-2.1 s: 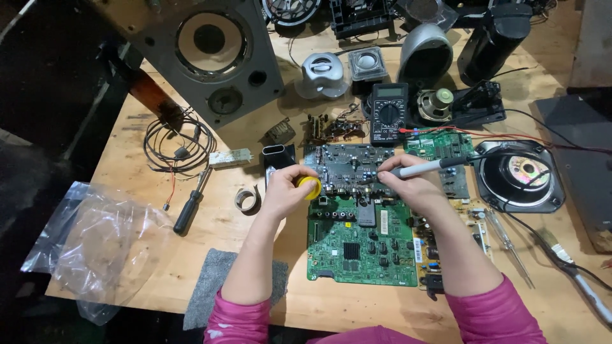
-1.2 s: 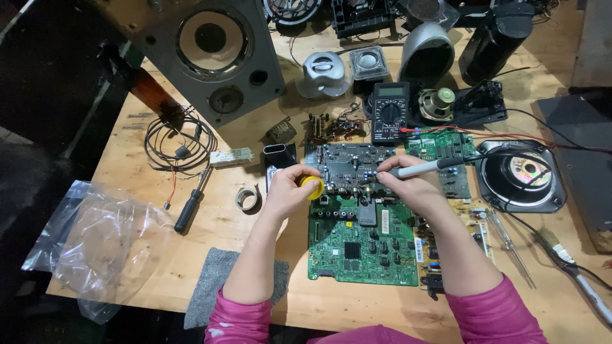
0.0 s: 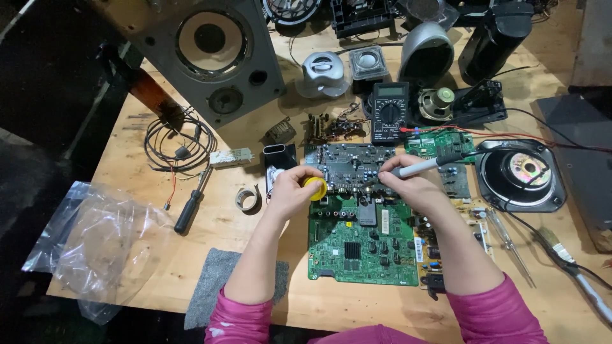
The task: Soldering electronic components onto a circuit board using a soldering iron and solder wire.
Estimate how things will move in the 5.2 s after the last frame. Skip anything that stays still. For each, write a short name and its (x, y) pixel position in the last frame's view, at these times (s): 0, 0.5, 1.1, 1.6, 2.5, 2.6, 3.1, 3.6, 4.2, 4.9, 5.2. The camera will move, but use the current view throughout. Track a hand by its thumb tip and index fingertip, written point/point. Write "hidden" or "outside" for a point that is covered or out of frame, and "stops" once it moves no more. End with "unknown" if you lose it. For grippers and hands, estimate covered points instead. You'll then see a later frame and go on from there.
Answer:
grey soldering iron: (416, 167) (418, 166) (420, 166) (432, 162) (410, 171) (402, 173) (357, 144) (355, 142) (359, 147) (361, 155) (359, 156)
yellow solder wire spool: (316, 188) (317, 188) (319, 188) (319, 189) (277, 181) (277, 180) (276, 182) (276, 181) (278, 182) stops
left hand: (319, 184)/(323, 174) (320, 184)/(324, 173) (322, 183)/(325, 173) (322, 185)/(325, 174) (277, 174)/(286, 166) (280, 175)/(287, 167) (280, 178)/(287, 169) (280, 178)/(286, 170) (283, 179)/(290, 172) stops
right hand: (380, 176)/(381, 172) (382, 177)/(382, 172) (383, 175)/(383, 170) (392, 170)/(394, 166) (363, 189)/(367, 173) (356, 191)/(360, 174) (331, 164)/(337, 153) (330, 162)/(334, 153) (331, 164)/(335, 155) (331, 168)/(336, 160) (331, 168)/(334, 160)

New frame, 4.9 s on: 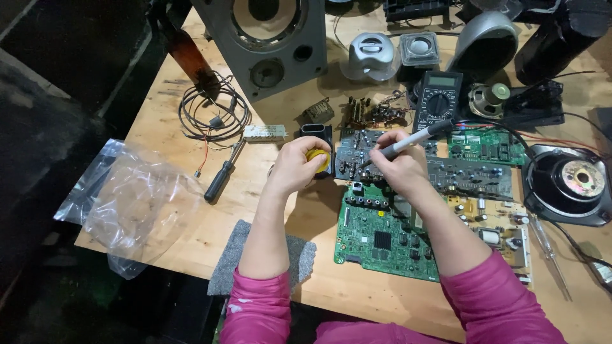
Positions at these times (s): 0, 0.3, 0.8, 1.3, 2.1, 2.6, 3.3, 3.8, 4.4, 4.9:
grey soldering iron: (406, 142) (405, 143) (405, 144) (405, 147) (531, 133) (412, 136) (402, 146) (598, 151) (526, 186) (514, 186)
yellow solder wire spool: (318, 160) (321, 160) (321, 159) (321, 157) (339, 158) (322, 150) (322, 151) (396, 150) (407, 167) (406, 166)
left hand: (323, 155)/(331, 149) (326, 157)/(333, 150) (326, 156)/(334, 149) (326, 154)/(332, 147) (344, 155)/(353, 147) (328, 150)/(335, 142) (327, 149)/(333, 141) (402, 145)/(412, 138) (412, 165)/(419, 159) (411, 165)/(418, 159)
right hand: (372, 153)/(378, 145) (372, 153)/(377, 146) (372, 153)/(377, 146) (373, 153)/(376, 146) (462, 130)/(472, 122) (371, 141)/(374, 140) (372, 149)/(374, 145) (527, 132)/(526, 134) (472, 170)/(476, 171) (467, 171)/(473, 169)

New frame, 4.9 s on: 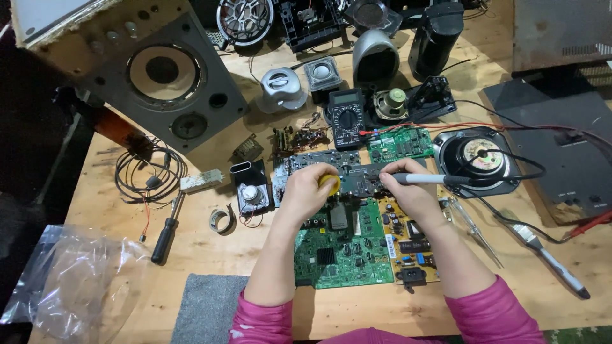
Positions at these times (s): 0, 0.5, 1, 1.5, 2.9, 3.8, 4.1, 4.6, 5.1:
grey soldering iron: (422, 179) (436, 174) (432, 175) (431, 177) (449, 172) (448, 173) (445, 175) stops
yellow solder wire spool: (329, 183) (335, 182) (339, 185) (338, 182) (342, 183) (342, 184) (343, 184) (356, 190) (359, 194)
left hand: (333, 181)/(338, 175) (338, 179)/(342, 172) (342, 181)/(346, 174) (341, 179)/(346, 172) (344, 178)/(351, 171) (344, 179)/(350, 171) (345, 179)/(351, 170) (360, 188)/(364, 182) (365, 193)/(368, 186)
right hand: (382, 175)/(386, 172) (396, 167)/(399, 167) (391, 172)/(395, 170) (391, 171)/(395, 170) (405, 160)/(407, 164) stops

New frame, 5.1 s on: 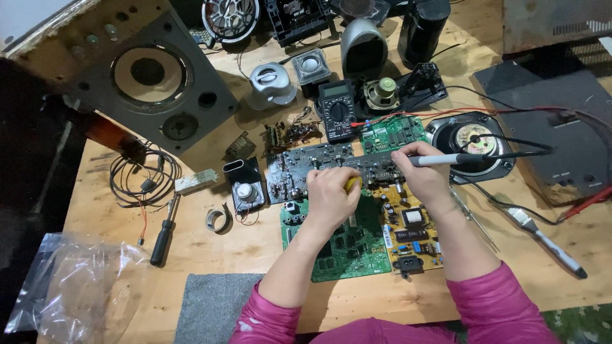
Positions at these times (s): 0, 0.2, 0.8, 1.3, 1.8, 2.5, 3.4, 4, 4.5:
grey soldering iron: (435, 160) (433, 160) (434, 160) (433, 161) (449, 155) (446, 155) (455, 158) (363, 187) (348, 196)
yellow solder wire spool: (352, 184) (353, 185) (343, 178) (341, 178) (349, 180) (349, 179) (271, 202) (245, 214) (243, 214)
left hand: (358, 183)/(360, 176) (358, 184)/(360, 177) (346, 176)/(348, 168) (342, 174)/(346, 167) (353, 178)/(357, 171) (353, 179)/(356, 171) (270, 195)/(275, 190) (250, 210)/(253, 202) (249, 212)/(252, 204)
right hand: (395, 153)/(396, 154) (393, 154)/(395, 155) (395, 153)/(397, 155) (392, 154)/(395, 155) (407, 146)/(408, 147) (405, 150)/(407, 150) (403, 158)/(408, 167) (318, 197)/(324, 190) (309, 205)/(312, 196)

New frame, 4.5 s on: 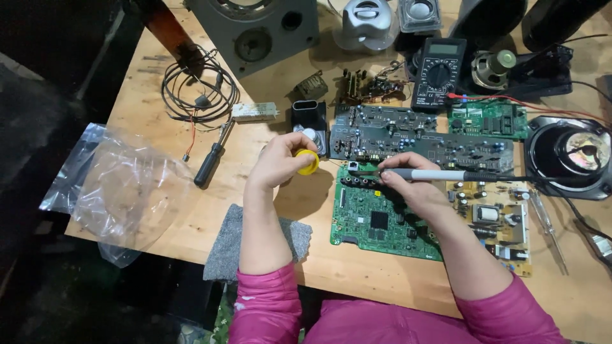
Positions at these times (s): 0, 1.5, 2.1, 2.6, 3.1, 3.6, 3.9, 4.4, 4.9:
grey soldering iron: (430, 175) (450, 169) (448, 171) (445, 171) (444, 172) (453, 169) (453, 169) (452, 170) (468, 163)
yellow solder wire spool: (306, 161) (306, 169) (303, 167) (311, 169) (313, 170) (319, 171) (320, 170) (321, 170) (328, 170)
left hand: (313, 161)/(318, 153) (317, 166)/(321, 155) (313, 163)/(316, 153) (321, 166)/(325, 156) (323, 166)/(327, 157) (329, 168)/(334, 159) (329, 166)/(334, 159) (331, 168)/(336, 159) (337, 167)/(341, 158)
right hand: (382, 172)/(385, 164) (396, 165)/(399, 166) (394, 165)/(398, 168) (390, 167)/(395, 169) (388, 168)/(393, 170) (398, 164)/(402, 166) (399, 164)/(402, 165) (398, 164)/(402, 165) (411, 156)/(414, 158)

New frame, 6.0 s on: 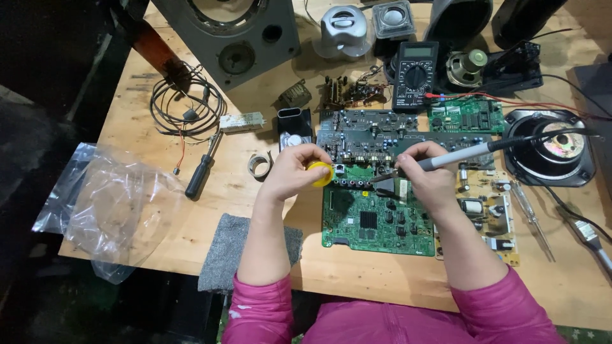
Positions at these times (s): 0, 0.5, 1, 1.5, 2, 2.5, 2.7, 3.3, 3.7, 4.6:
grey soldering iron: (451, 157) (448, 157) (436, 167) (435, 167) (429, 170) (429, 170) (429, 170) (423, 174) (422, 174) (415, 182)
yellow solder wire spool: (320, 174) (323, 176) (323, 178) (317, 178) (314, 177) (315, 178) (315, 178) (306, 177) (305, 177) (296, 177)
left hand: (328, 171)/(333, 162) (331, 172)/(337, 164) (330, 175)/(336, 168) (323, 175)/(330, 168) (321, 174)/(327, 166) (322, 175)/(328, 167) (322, 175)/(327, 167) (315, 174)/(319, 166) (314, 173)/(318, 165) (306, 173)/(310, 164)
right hand: (399, 153)/(402, 155) (397, 154)/(400, 156) (391, 161)/(391, 162) (387, 164)/(388, 165) (383, 167)/(385, 167) (381, 169)/(383, 167) (381, 168)/(384, 167) (374, 174)/(378, 169) (374, 176)/(377, 171) (367, 183)/(371, 177)

